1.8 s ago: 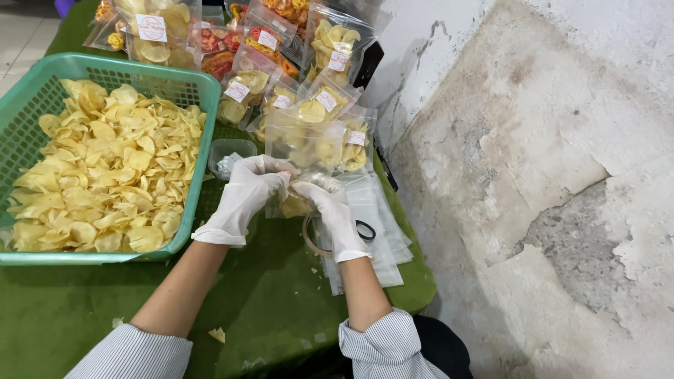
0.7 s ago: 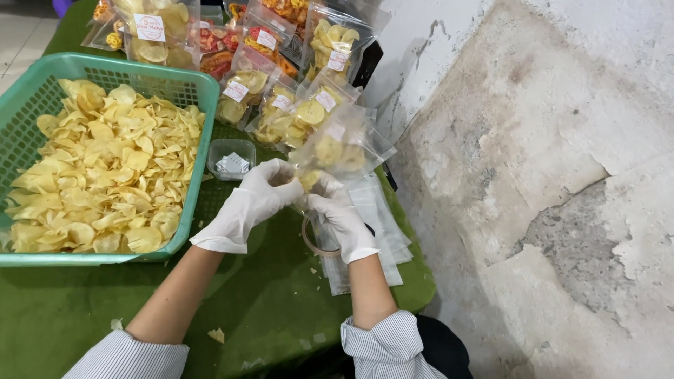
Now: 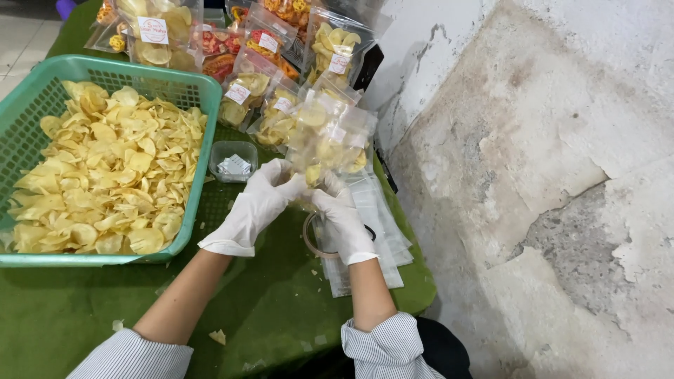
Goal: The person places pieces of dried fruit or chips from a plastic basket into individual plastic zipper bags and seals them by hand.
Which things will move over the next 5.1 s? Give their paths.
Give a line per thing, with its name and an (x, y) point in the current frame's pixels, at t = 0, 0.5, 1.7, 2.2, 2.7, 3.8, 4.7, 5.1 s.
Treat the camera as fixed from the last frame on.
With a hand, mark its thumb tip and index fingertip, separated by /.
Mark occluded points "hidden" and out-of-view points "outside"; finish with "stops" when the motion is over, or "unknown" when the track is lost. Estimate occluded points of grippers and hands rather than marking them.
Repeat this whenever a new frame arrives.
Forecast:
clear zipper bag with chips: (322, 153) (303, 160) (332, 211) (332, 210) (326, 215) (324, 215) (314, 221) (312, 221)
pinch of yellow chips: hidden hidden hidden hidden hidden hidden (311, 159) (317, 179)
left hand: (307, 179)/(303, 176) (301, 181)/(285, 180) (312, 191)/(316, 198) (235, 160)/(216, 195) (132, 205)/(140, 189) (142, 184)/(142, 186) (321, 140)/(313, 133) (323, 159)/(322, 155)
right hand: (294, 189)/(302, 178) (292, 188)/(300, 169) (383, 177)/(314, 172) (389, 172)/(327, 151) (373, 176)/(306, 158) (369, 174)/(308, 158) (353, 177)/(295, 163) (350, 181)/(312, 167)

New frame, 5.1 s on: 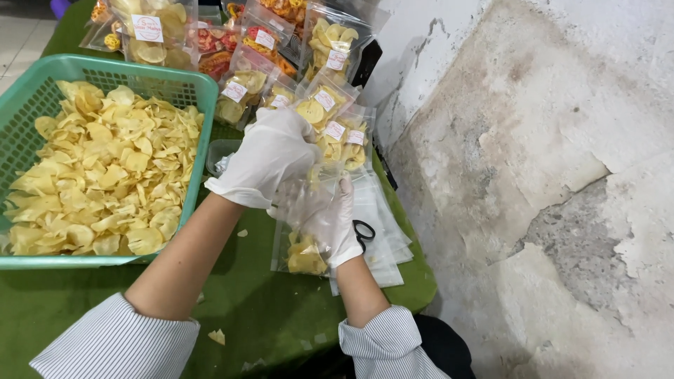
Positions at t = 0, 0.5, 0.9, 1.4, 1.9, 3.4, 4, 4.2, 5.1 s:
clear zipper bag with chips: (309, 219) (309, 217) (316, 211) (318, 210) (324, 206) (324, 208) (319, 211) stops
pinch of yellow chips: (314, 177) (304, 219) (307, 213) (312, 219) (318, 213) (316, 216) (313, 218) stops
pinch of yellow chips: hidden hidden hidden hidden hidden hidden (274, 110) (325, 115) (325, 156)
left hand: (319, 156)/(318, 153) (309, 147)/(303, 147) (255, 151)/(248, 179) (109, 165)/(115, 161) (141, 158)/(141, 136) (130, 158)/(127, 156) (278, 107)/(273, 97) (325, 111)/(321, 107) (324, 153)/(324, 150)
right hand: (347, 178)/(309, 165) (353, 174)/(291, 164) (343, 163)/(291, 158) (358, 155)/(296, 149) (368, 154)/(313, 140) (367, 160)/(314, 145) (365, 162)/(308, 148) (360, 159)/(311, 148) (354, 161)/(328, 146)

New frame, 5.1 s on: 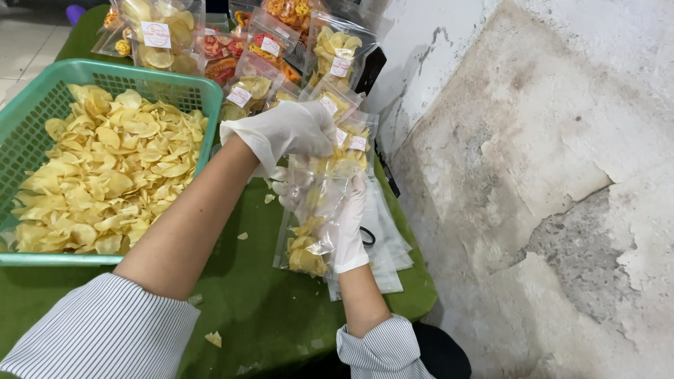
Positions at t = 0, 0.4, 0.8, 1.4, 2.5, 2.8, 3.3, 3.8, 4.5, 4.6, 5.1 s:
clear zipper bag with chips: (314, 217) (315, 216) (326, 206) (297, 176) (287, 189) (284, 191) (294, 172) (304, 196) (323, 213) stops
pinch of yellow chips: (324, 160) (332, 191) (339, 198) hidden hidden hidden hidden hidden hidden hidden hidden
left hand: (323, 157)/(323, 154) (374, 159)/(332, 154) (340, 162)/(330, 163) (275, 172)/(281, 177) (279, 180)/(284, 187) (275, 182)/(282, 191) (268, 167)/(276, 174) (281, 178)/(284, 183) (267, 183)/(278, 179) (242, 157)/(249, 164) (119, 178)/(116, 184)
right hand: (352, 166)/(327, 150) (364, 165)/(335, 149) (383, 150)/(359, 144) (316, 168)/(316, 178) (286, 174)/(289, 178) (288, 182)/(288, 185) (287, 174)/(288, 166) (371, 166)/(304, 159) (378, 162)/(329, 150) (382, 158)/(321, 152) (361, 164)/(331, 152)

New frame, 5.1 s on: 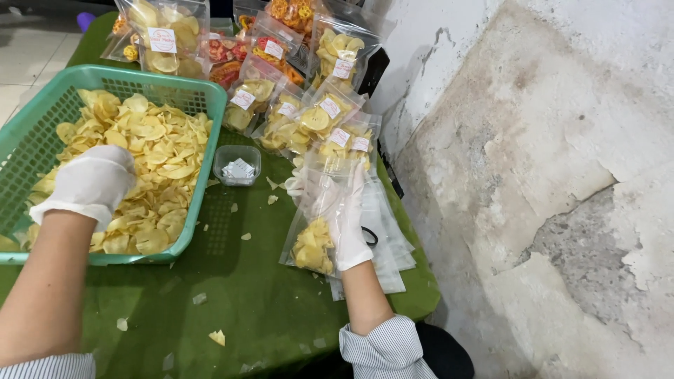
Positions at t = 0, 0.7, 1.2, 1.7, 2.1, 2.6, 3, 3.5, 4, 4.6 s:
pinch of yellow chips: hidden hidden hidden (223, 99) (332, 147) (322, 175) (318, 217) stops
left hand: (129, 179)/(126, 185) (173, 171)/(174, 174) (186, 169)/(177, 165) (234, 109)/(230, 100) (339, 153)/(329, 142) (345, 142)/(331, 156) (341, 135)/(326, 168) (155, 140)/(162, 118) (179, 163)/(179, 159) (182, 154)/(168, 142)
right hand: (363, 165)/(335, 154) (363, 164)/(361, 162) (378, 159)/(316, 166) (369, 162)/(309, 168) (373, 170)/(344, 164) (350, 185)/(354, 162) (381, 166)/(349, 156) (361, 161)/(320, 154) (359, 160)/(307, 159) (361, 162)/(306, 160)

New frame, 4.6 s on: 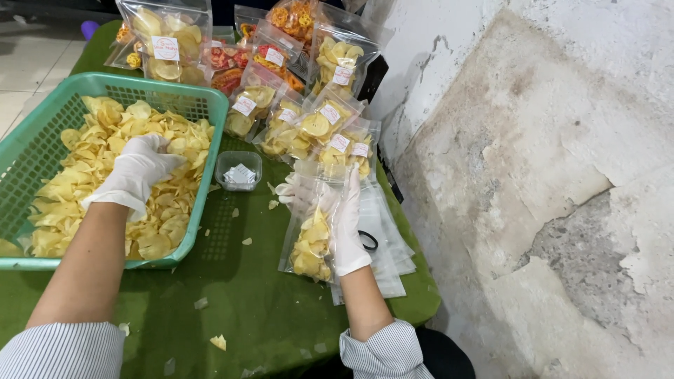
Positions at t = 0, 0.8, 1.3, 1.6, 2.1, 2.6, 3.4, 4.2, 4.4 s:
clear zipper bag with chips: (316, 221) (317, 220) (314, 221) (314, 221) (314, 222) (316, 222) (291, 205) (306, 186) (309, 186)
pinch of yellow chips: hidden (161, 140) (313, 136) (320, 152) (321, 162) (324, 208) hidden hidden hidden
left hand: (184, 159)/(170, 147) (171, 148)/(162, 145) (318, 147)/(322, 128) (324, 149)/(329, 136) (327, 161)/(328, 155) (312, 156)/(324, 159) (281, 192)/(282, 196) (283, 170)/(285, 177) (284, 174)/(288, 180)
right hand: (360, 166)/(306, 164) (360, 167)/(312, 161) (368, 162)/(314, 167) (371, 169)/(331, 167) (367, 171)/(342, 165) (356, 197)/(348, 176) (301, 180)/(310, 175) (298, 182)/(303, 169) (304, 181)/(311, 172)

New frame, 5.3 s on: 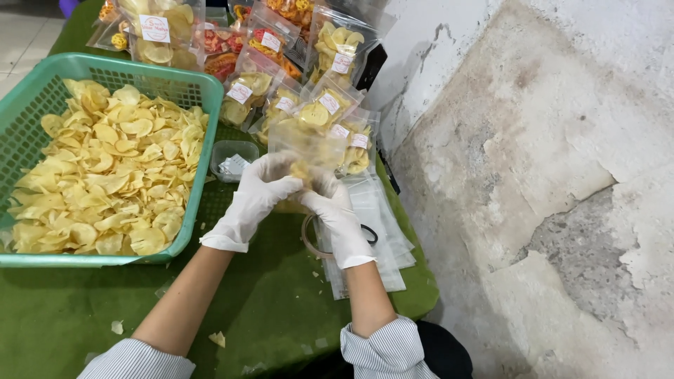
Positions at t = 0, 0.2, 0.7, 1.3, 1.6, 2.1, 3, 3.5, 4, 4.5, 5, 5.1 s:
clear zipper bag with chips: (301, 168) (297, 165) (287, 158) (284, 157) (289, 162) (319, 158) (303, 165) (305, 170) (301, 169) stops
left hand: (307, 181)/(297, 160) (306, 174)/(299, 158) (293, 160)/(285, 147) (286, 163)/(280, 160) (292, 168)/(285, 163) (311, 183)/(304, 172) (296, 167)/(296, 165) (296, 169)/(289, 151) (302, 172)/(297, 157) (299, 173)/(296, 158) (287, 163)/(295, 161) (280, 163)/(290, 153)
right hand: (287, 187)/(297, 172) (293, 187)/(297, 171) (282, 193)/(289, 171) (320, 167)/(322, 153) (293, 184)/(298, 169) (316, 171)/(316, 169) (291, 189)/(299, 165) (291, 185)/(303, 161) (292, 191)/(298, 175) (300, 187)/(303, 174) (319, 173)/(320, 162) (317, 172)/(319, 164)

